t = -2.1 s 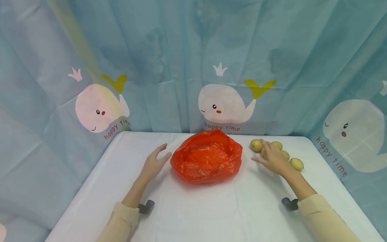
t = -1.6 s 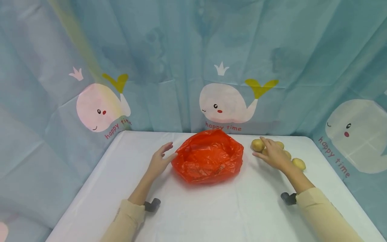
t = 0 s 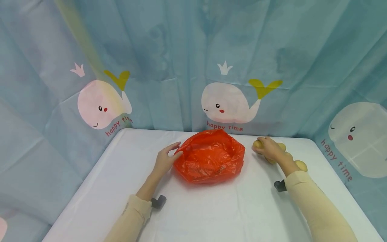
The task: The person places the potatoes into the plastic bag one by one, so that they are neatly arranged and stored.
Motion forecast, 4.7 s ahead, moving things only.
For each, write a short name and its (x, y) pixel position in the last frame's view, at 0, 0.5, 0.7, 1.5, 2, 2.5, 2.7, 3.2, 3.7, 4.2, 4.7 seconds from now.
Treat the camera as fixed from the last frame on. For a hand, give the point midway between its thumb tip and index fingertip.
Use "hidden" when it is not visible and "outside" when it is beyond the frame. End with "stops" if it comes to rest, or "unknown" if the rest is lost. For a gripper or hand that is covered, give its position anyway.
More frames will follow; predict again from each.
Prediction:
round yellow potato: (258, 145) (257, 145) (257, 145) (257, 145) (258, 146) (259, 143) (258, 142) (250, 140) (240, 138) (224, 139) (209, 144)
right hand: (253, 145) (253, 144) (253, 145) (253, 145) (254, 145) (254, 143) (253, 143) (245, 141) (234, 139) (218, 141) (203, 145)

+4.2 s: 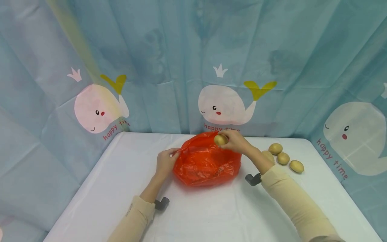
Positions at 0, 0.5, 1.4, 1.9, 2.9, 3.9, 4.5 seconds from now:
round yellow potato: (221, 141) (206, 146) (195, 154) stops
right hand: (215, 142) (200, 147) (189, 154) (189, 155) (204, 146) (238, 146) (251, 148)

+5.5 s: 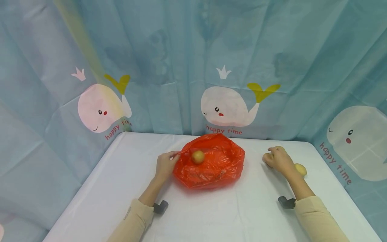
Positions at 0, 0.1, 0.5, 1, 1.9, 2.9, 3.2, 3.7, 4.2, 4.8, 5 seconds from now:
oblong yellow potato: (268, 159) (268, 159) (267, 159) (267, 159) (268, 157) (261, 148) (258, 147) (251, 144) (241, 141) (229, 141) (226, 142)
right hand: (266, 154) (265, 154) (264, 157) (265, 157) (265, 156) (256, 148) (252, 146) (245, 143) (236, 142) (223, 143) (220, 143)

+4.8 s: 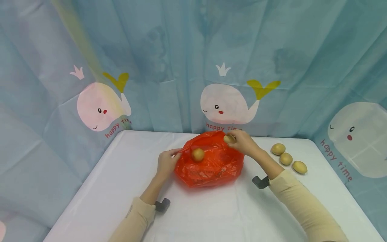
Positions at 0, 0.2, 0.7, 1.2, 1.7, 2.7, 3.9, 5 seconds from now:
oblong yellow potato: (229, 139) (225, 140) (218, 144) (213, 147) (210, 150) (210, 153) stops
right hand: (223, 140) (219, 141) (211, 145) (205, 147) (203, 151) (203, 154) (214, 147) (242, 135)

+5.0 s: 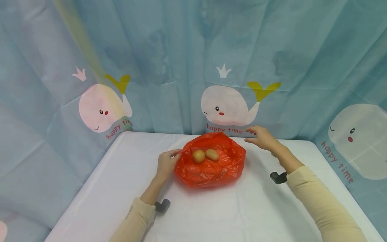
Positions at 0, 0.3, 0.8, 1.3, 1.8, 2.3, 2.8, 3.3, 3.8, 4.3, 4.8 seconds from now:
oval yellow potato: (278, 151) (278, 151) (278, 151) (278, 151) (278, 151) (277, 152) (277, 151) (277, 151) (276, 147) (273, 145) (269, 144)
right hand: (243, 136) (249, 136) (259, 138) (266, 143) (271, 147) (271, 151) (272, 150) (272, 150) (272, 146) (268, 145) (264, 143)

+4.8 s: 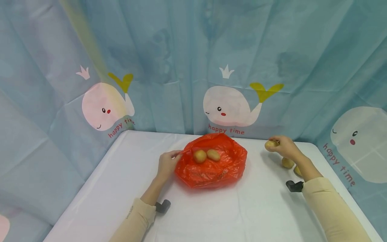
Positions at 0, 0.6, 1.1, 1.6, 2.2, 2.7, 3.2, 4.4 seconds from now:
oval yellow potato: (271, 145) (267, 143) (260, 140) (249, 140) (240, 141) (234, 143) (228, 147) (226, 156)
right hand: (265, 145) (261, 142) (255, 140) (244, 140) (234, 141) (227, 145) (222, 149) (219, 157)

